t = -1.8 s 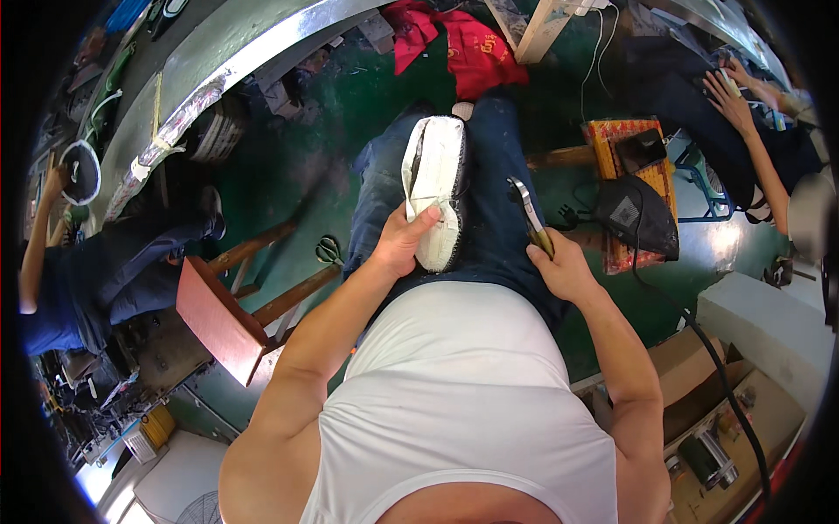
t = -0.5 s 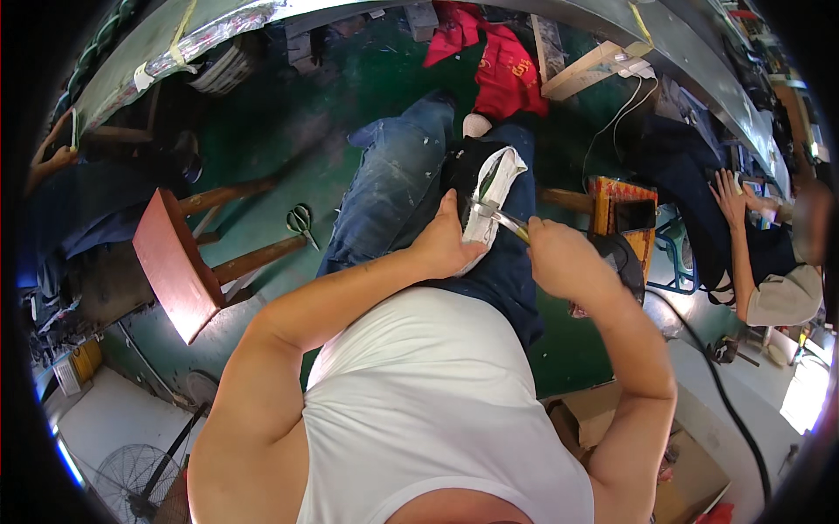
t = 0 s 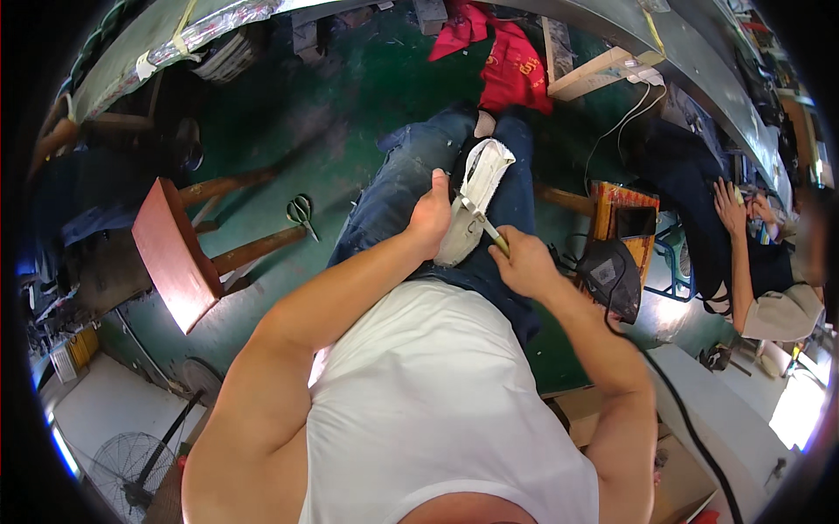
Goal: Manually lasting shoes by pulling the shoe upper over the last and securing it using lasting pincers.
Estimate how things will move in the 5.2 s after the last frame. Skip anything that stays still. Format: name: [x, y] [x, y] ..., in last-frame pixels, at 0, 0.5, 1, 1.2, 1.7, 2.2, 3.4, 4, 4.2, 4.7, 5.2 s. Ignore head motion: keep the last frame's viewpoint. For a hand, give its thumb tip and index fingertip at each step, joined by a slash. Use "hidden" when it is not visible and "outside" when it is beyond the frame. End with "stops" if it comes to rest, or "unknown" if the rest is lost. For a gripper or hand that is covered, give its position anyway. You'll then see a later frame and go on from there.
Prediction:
metal lasting pincers: [484, 223] [494, 203] [494, 201] [505, 211] [507, 177] [502, 187] [528, 177] [524, 201] [525, 188] [535, 169] [531, 164]
black ankle boot on last with rope loop: [472, 199] [472, 196] [472, 196] [479, 199] [472, 200] [474, 203] [479, 195] [465, 25] outside outside outside
left hand: [437, 171]/[456, 184] [452, 177]/[450, 170] [460, 190]/[455, 162] [466, 207]/[476, 175] [466, 207]/[478, 174] [457, 209]/[438, 177] [466, 244]/[489, 170] [425, 40]/[428, 11] outside outside outside
right hand: [491, 250]/[498, 240] [519, 233]/[525, 198] [504, 225]/[512, 213] [517, 240]/[525, 231] [509, 191]/[523, 198] [503, 215]/[513, 225] [502, 201]/[497, 188] [514, 211]/[505, 218] [516, 200]/[504, 209] [531, 178]/[517, 184] [526, 174]/[514, 182]

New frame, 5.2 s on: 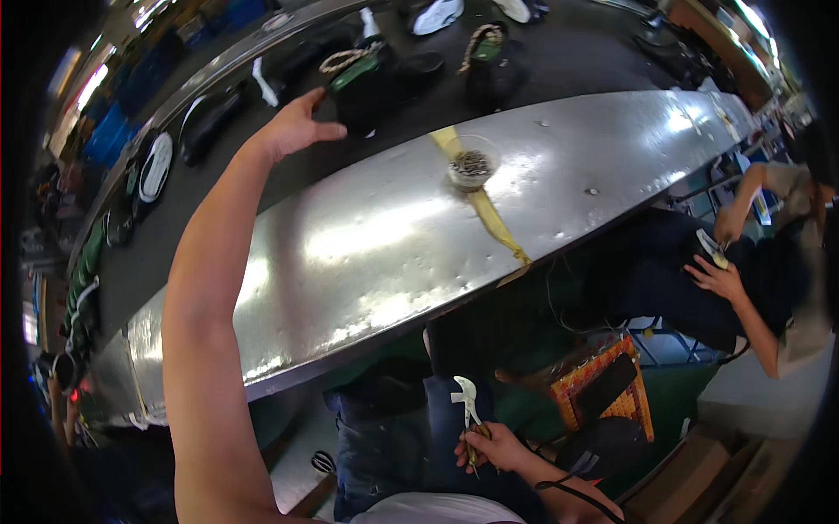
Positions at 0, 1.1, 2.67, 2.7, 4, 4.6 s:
metal lasting pincers: [469, 417] [479, 414] [465, 416] [463, 415] [491, 454] [459, 504]
black ankle boot on last with white insole: [211, 122] [211, 122] [223, 116] [224, 115] [423, 483] [413, 515]
left hand: [340, 122]/[333, 89] [217, 133]/[194, 150] [275, 98]/[229, 119] [272, 96]/[226, 121] [425, 502]/[396, 463] [403, 481]/[391, 443]
right hand: [465, 434]/[460, 441] [476, 427]/[473, 435] [463, 433]/[463, 441] [461, 434]/[461, 442] [480, 466]/[481, 465] outside/[456, 519]

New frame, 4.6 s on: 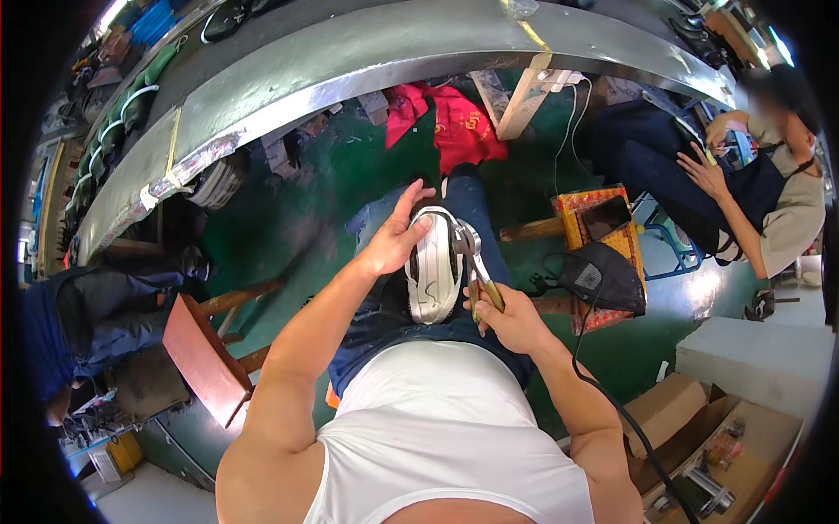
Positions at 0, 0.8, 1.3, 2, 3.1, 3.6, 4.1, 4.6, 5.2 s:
metal lasting pincers: [477, 269] [462, 248] [479, 214] [472, 211] [507, 254] [486, 280] [485, 266] [471, 201] [478, 257]
black ankle boot on last with white insole: [431, 265] [431, 262] [450, 264] [448, 261] [412, 249] [458, 253] [458, 254] [470, 280] [461, 252]
left hand: [429, 220]/[425, 185] [424, 220]/[428, 198] [439, 293]/[430, 231] [451, 291]/[425, 229] [412, 189]/[418, 195] [441, 254]/[434, 240] [440, 253]/[441, 242] [470, 275]/[461, 242] [452, 263]/[444, 237]
right hand: [477, 304]/[469, 298] [462, 270]/[465, 273] [476, 228]/[449, 244] [472, 230]/[451, 238] [490, 271]/[486, 270] [493, 305]/[483, 302] [493, 292]/[488, 294] [478, 238]/[476, 232] [485, 281]/[488, 283]

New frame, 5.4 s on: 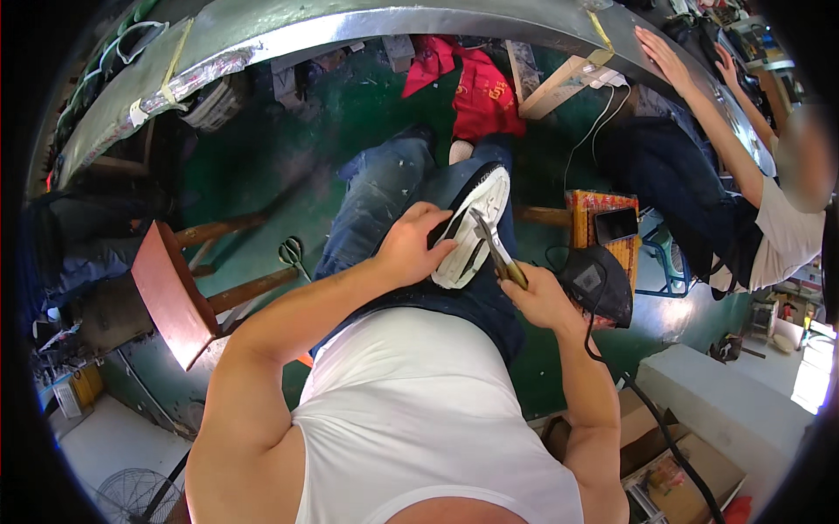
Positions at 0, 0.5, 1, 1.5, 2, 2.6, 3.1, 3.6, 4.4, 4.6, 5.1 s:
metal lasting pincers: [497, 249] [497, 249] [473, 236] [493, 214] [509, 203] [492, 186] [470, 219] [485, 229] [510, 249] [513, 242] [480, 250]
black ankle boot on last with white insole: [469, 225] [474, 228] [459, 213] [464, 216] [466, 214] [461, 216] [448, 216] [438, 206] [446, 229] [457, 217] [454, 227]
left hand: [449, 240]/[449, 212] [458, 249]/[459, 241] [449, 202]/[444, 186] [456, 218]/[439, 182] [458, 212]/[466, 181] [454, 216]/[427, 182] [443, 227]/[421, 187] [440, 174]/[430, 169] [444, 264]/[424, 207] [453, 249]/[436, 208] [455, 263]/[421, 216]
right hand: [506, 283]/[501, 273] [517, 274]/[522, 252] [474, 260]/[481, 256] [499, 241]/[506, 239] [512, 209]/[506, 227] [497, 198]/[507, 217] [472, 233]/[484, 238] [483, 244]/[481, 258] [494, 261]/[493, 257] [505, 276]/[505, 262] [519, 271]/[512, 238]

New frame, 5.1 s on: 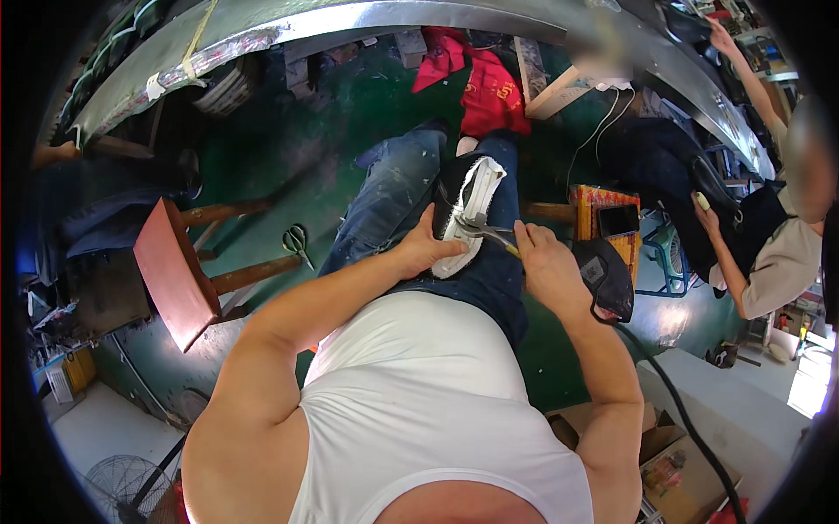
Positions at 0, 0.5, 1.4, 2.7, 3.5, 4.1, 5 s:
metal lasting pincers: [492, 234] [496, 244] [482, 233] [496, 183] [521, 212] [513, 171] [509, 203]
black ankle boot on last with white insole: [465, 214] [467, 211] [462, 209] [468, 208] [460, 207] [459, 200] outside
left hand: [466, 247]/[433, 204] [466, 247]/[434, 192] [431, 193]/[433, 190] [466, 218]/[476, 187] [465, 204]/[432, 180] [440, 232]/[434, 157] outside
right hand: [528, 257]/[523, 224] [516, 270]/[511, 245] [492, 252]/[499, 246] [503, 201]/[508, 209] [521, 224]/[518, 245] [488, 199]/[485, 194] [499, 211]/[489, 219]

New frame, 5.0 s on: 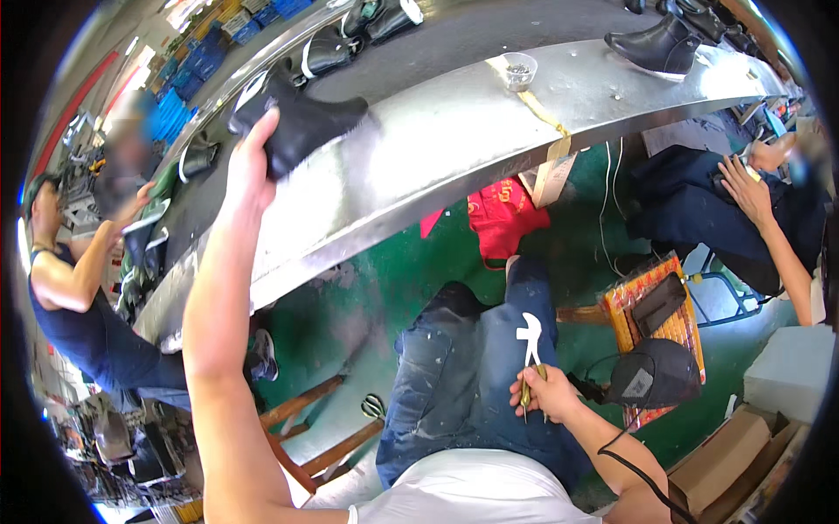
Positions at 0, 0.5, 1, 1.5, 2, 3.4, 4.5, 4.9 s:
metal lasting pincers: [532, 356] [544, 331] [548, 322] [552, 312] [540, 326] [501, 418] [517, 407] [492, 377]
black ankle boot on last with white insole: [296, 124] [291, 113] [297, 109] [306, 102] [319, 93] hidden hidden hidden
black ankle boot on last with white insole: [392, 20] [392, 20] [392, 20] [410, 14] [395, 39] [471, 409] [476, 395] [473, 388]
left hand: [273, 114]/[282, 110] [241, 107]/[242, 105] [398, 15]/[367, 23] [436, 14]/[410, 19] [335, 33]/[348, 34] [450, 391]/[451, 348] [467, 364]/[465, 340] [460, 388]/[455, 338]
right hand: [524, 371]/[518, 380] [537, 348]/[528, 356] [541, 344]/[533, 347] [544, 326]/[537, 329] [531, 343]/[525, 348] [504, 449]/[495, 433] [524, 412]/[516, 427] [501, 396]/[508, 398]

